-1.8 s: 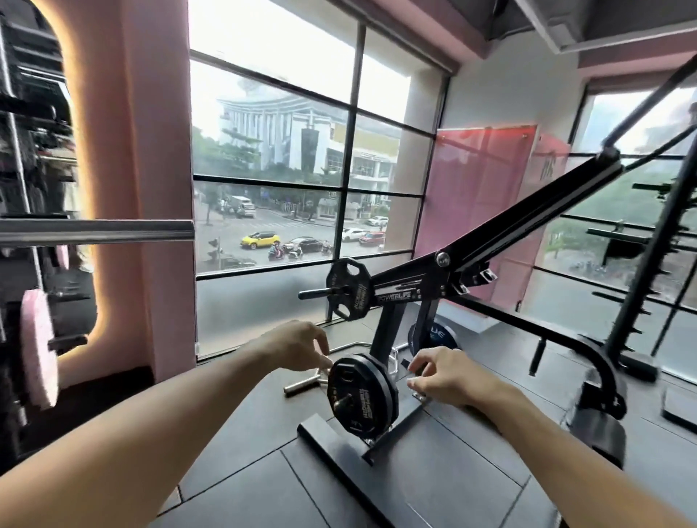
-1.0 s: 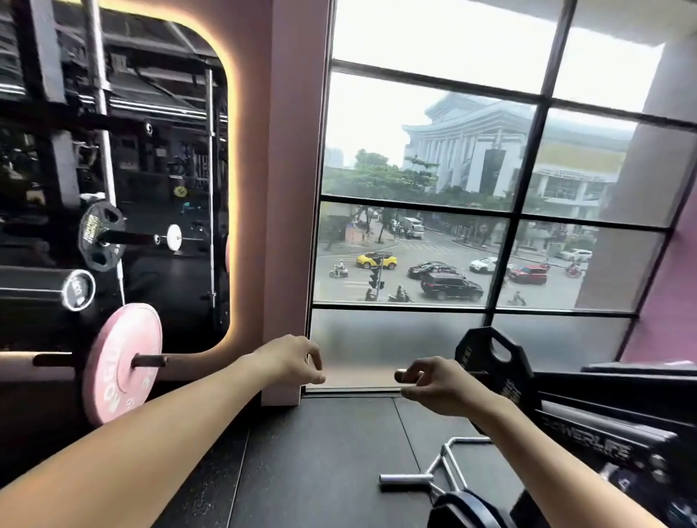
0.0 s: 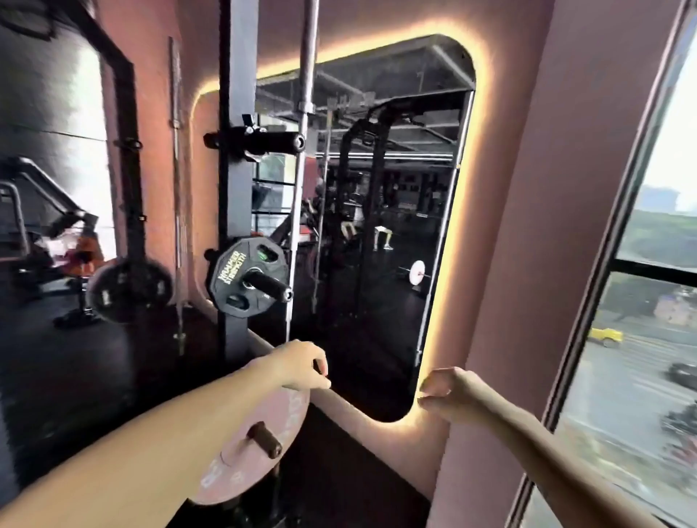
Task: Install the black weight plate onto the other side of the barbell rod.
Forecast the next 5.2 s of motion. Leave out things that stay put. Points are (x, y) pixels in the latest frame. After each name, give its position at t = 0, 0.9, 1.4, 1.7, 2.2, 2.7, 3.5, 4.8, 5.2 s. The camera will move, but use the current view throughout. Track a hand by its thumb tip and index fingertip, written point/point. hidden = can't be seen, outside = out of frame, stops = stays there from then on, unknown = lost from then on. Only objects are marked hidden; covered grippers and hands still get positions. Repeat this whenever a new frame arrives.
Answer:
black 5 kg weight plate: (248, 277) (248, 277) (253, 277) (253, 277) (266, 281) (290, 294) (266, 366) hidden hidden
left hand: (332, 382)/(330, 375) (228, 278)/(213, 254) (230, 262)/(233, 236) (248, 260)/(229, 248) (261, 265)/(252, 271) (288, 274)/(260, 290) (233, 346)/(177, 391) unknown
right hand: (420, 403)/(420, 396) (276, 256)/(272, 241) (278, 254)/(274, 243) (270, 267)/(270, 252) (280, 261)/(275, 263) (308, 272)/(299, 279) (283, 324)/(254, 321) unknown

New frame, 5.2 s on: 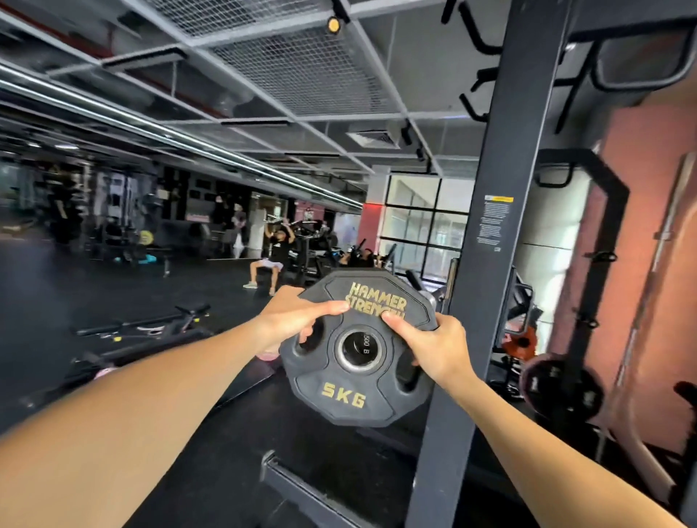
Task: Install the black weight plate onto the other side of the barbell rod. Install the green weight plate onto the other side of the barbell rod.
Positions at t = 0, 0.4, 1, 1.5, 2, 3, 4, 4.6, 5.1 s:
black 5 kg weight plate: (360, 347) (367, 345) (375, 337) (401, 320) (417, 307) (422, 302) stops
left hand: (348, 306)/(316, 323) (357, 309)/(330, 321) (357, 305)/(349, 312) (373, 304)/(367, 283) (393, 294)/(390, 279) (340, 294)/(341, 298) outside outside outside
right hand: (386, 316)/(396, 325) (388, 317)/(404, 328) (387, 306)/(407, 313) (411, 294)/(426, 302) (428, 287)/(440, 298) (443, 341)/(456, 349) outside outside outside

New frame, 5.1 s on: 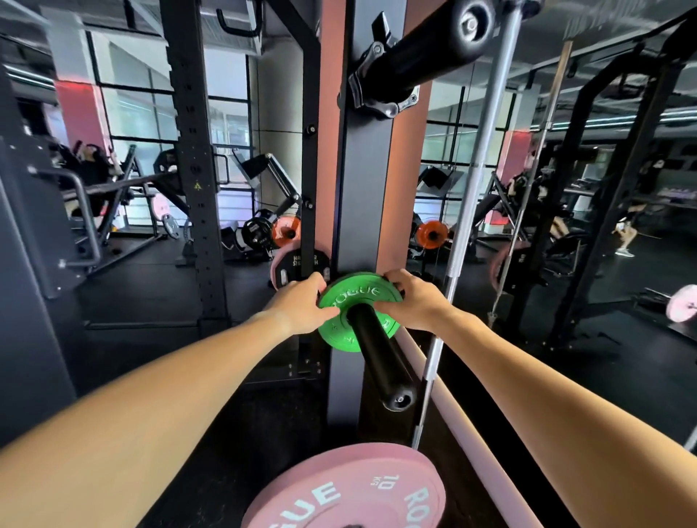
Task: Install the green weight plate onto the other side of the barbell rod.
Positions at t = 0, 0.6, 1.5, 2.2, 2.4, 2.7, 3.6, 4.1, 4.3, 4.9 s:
green weight plate: (359, 311) (403, 413) hidden hidden hidden hidden outside outside outside outside
left hand: (340, 312)/(322, 301) (386, 397)/(370, 380) unknown
right hand: (377, 306)/(385, 280) (442, 404)/(446, 377) unknown

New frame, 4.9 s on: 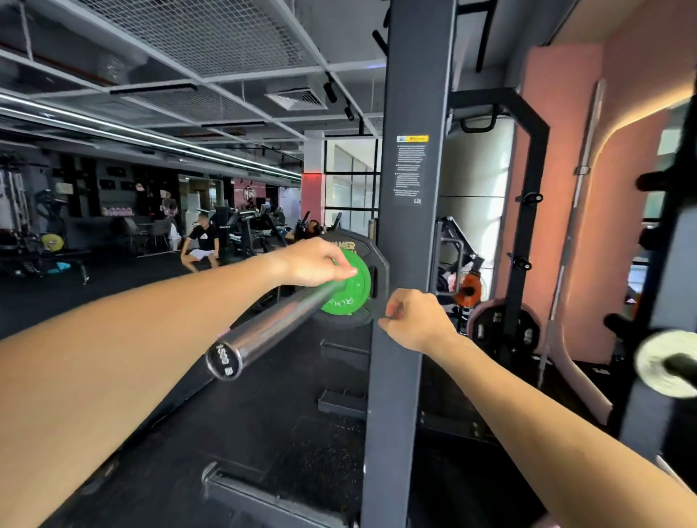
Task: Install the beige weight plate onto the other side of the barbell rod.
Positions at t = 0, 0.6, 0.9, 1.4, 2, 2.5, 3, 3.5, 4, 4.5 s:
beige weight plate: (673, 364) (673, 364) (673, 364) (672, 360) (673, 376) outside (674, 442) (360, 409) (223, 364) (215, 355)
left hand: (356, 271)/(350, 276) (589, 364)/(577, 365) outside/(681, 384) (693, 367)/(655, 326) (681, 364)/(668, 361) outside outside (348, 415)/(337, 397) (199, 355)/(208, 331) (191, 340)/(207, 323)
right hand: (385, 322)/(388, 319) (672, 415)/(675, 419) outside outside outside outside outside (423, 397)/(440, 402) (268, 342)/(286, 345) (250, 338)/(274, 338)

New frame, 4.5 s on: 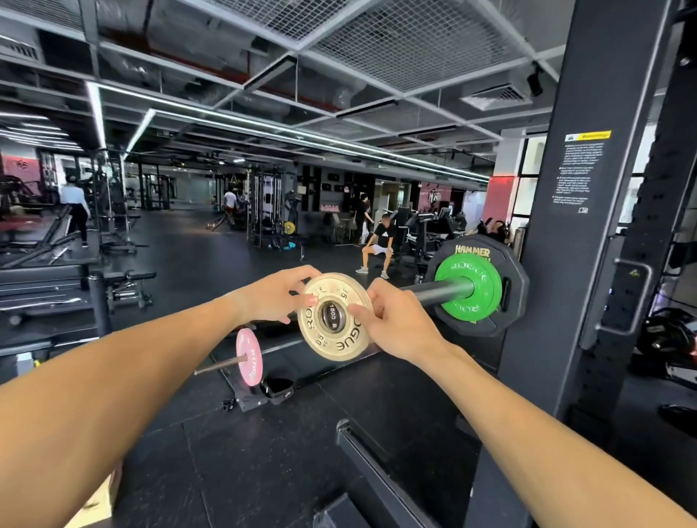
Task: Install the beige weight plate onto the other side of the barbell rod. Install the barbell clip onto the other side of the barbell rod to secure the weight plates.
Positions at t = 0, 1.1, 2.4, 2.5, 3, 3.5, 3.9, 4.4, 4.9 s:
beige weight plate: (335, 317) (422, 302) (467, 289) stops
left hand: (316, 298)/(327, 288) (396, 283)/(391, 283) (374, 256)/(376, 262) (369, 254)/(370, 261) (471, 274)/(470, 283) outside outside outside outside
right hand: (350, 306)/(367, 311) (427, 299)/(440, 304) (439, 315)/(436, 317) (442, 324)/(440, 328) (611, 408)/(611, 418) unknown

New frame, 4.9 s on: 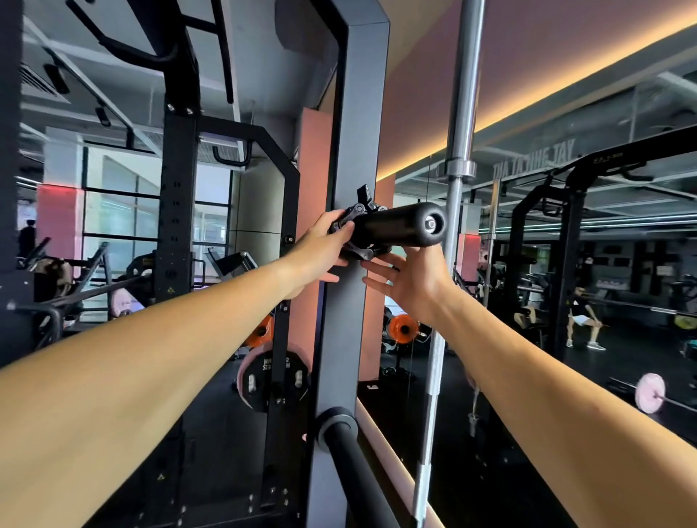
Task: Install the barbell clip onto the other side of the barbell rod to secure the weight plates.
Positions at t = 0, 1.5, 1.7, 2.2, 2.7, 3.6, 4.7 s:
black barbell clip: (362, 230) hidden hidden hidden hidden outside outside

